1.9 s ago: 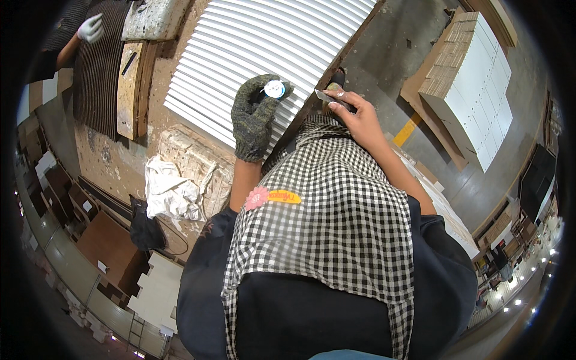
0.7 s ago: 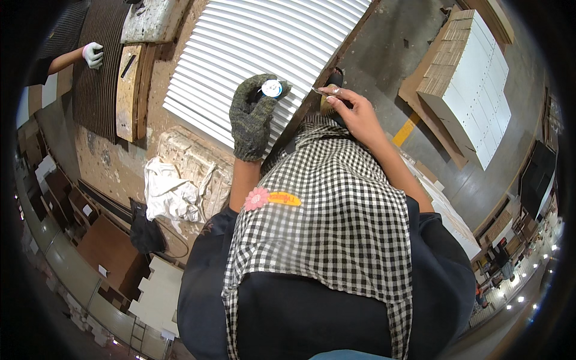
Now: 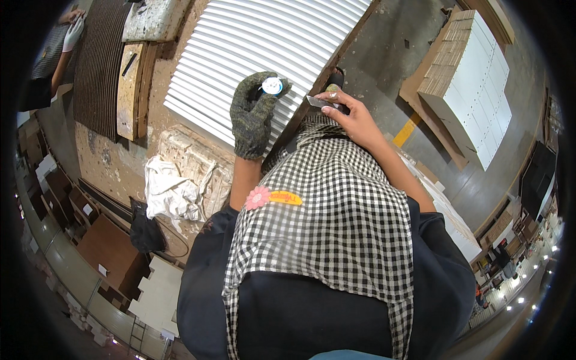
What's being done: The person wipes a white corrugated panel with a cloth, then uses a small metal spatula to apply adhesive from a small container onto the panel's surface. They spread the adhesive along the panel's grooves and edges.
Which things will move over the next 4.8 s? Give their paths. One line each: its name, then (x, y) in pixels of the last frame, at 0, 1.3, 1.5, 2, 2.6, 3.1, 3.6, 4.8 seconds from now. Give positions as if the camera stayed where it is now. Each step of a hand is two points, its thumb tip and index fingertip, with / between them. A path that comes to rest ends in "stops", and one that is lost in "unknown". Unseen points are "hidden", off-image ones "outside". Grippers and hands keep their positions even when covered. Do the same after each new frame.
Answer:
small metal spatula: (319, 103) (316, 102) (312, 106) (334, 84) (358, 52) (365, 27) stops
right hand: (323, 110)/(317, 99) (319, 109)/(311, 102) (319, 111)/(310, 104) (340, 92)/(334, 81) (365, 59)/(362, 52) (371, 31)/(367, 27) stops

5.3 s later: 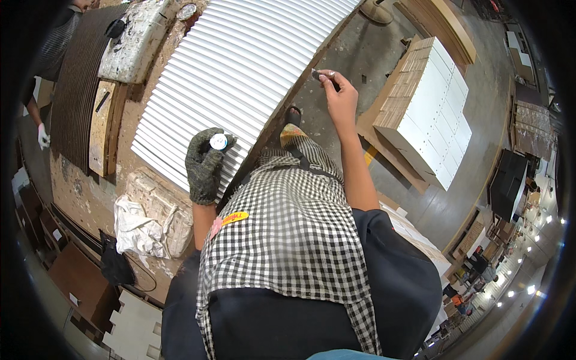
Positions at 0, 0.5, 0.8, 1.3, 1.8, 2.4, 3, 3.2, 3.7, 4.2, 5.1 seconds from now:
small blue cap of white adhesive: (219, 142) (219, 143) (216, 144) (220, 141) (213, 77) (210, 77) (208, 71) (238, 58) (300, 28) outside (128, 50)
small metal spatula: (318, 76) (312, 71) (333, 74) (350, 106) (352, 36) (350, 21) (357, 29) (348, 44) (322, 23) outside hidden
left hand: (218, 151)/(214, 131) (218, 151)/(214, 133) (217, 151)/(212, 133) (217, 150)/(214, 131) (211, 84)/(202, 71) (208, 79)/(200, 72) (207, 75)/(202, 68) (233, 63)/(227, 54) (294, 40)/(270, 30) (297, 16)/(268, 15) (269, 166)/(260, 179)
right hand: (322, 79)/(321, 74) (319, 73)/(316, 70) (334, 77)/(333, 74) (352, 110)/(351, 105) (355, 42)/(353, 40) (351, 27)/(349, 26) (353, 40)/(354, 38) (332, 61)/(332, 38) (314, 41)/(294, 22) outside (168, 32)/(164, 21)

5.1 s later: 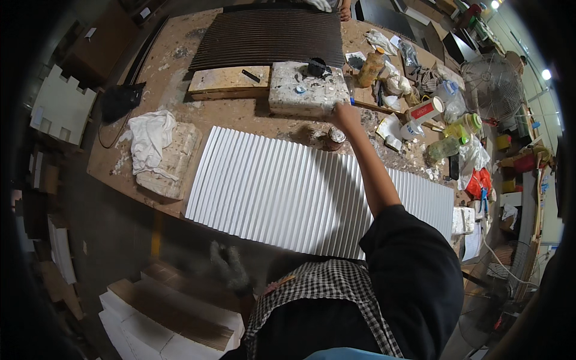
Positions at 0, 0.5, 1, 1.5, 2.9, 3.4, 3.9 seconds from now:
small brown jar: (334, 139) (322, 90) (298, 86) (307, 88) (303, 85) stops
left hand: (231, 249)/(219, 243) (222, 233)/(209, 232) (200, 230)/(185, 223) (228, 128)/(228, 120) (337, 196)/(340, 182) (398, 158)/(386, 146) (387, 149)/(380, 133)
right hand: (324, 116)/(334, 107) (317, 96)/(334, 83) (291, 83)/(311, 57) (292, 88)/(311, 59) (392, 145)/(392, 142) (402, 144)/(394, 146) (417, 131)/(419, 132)

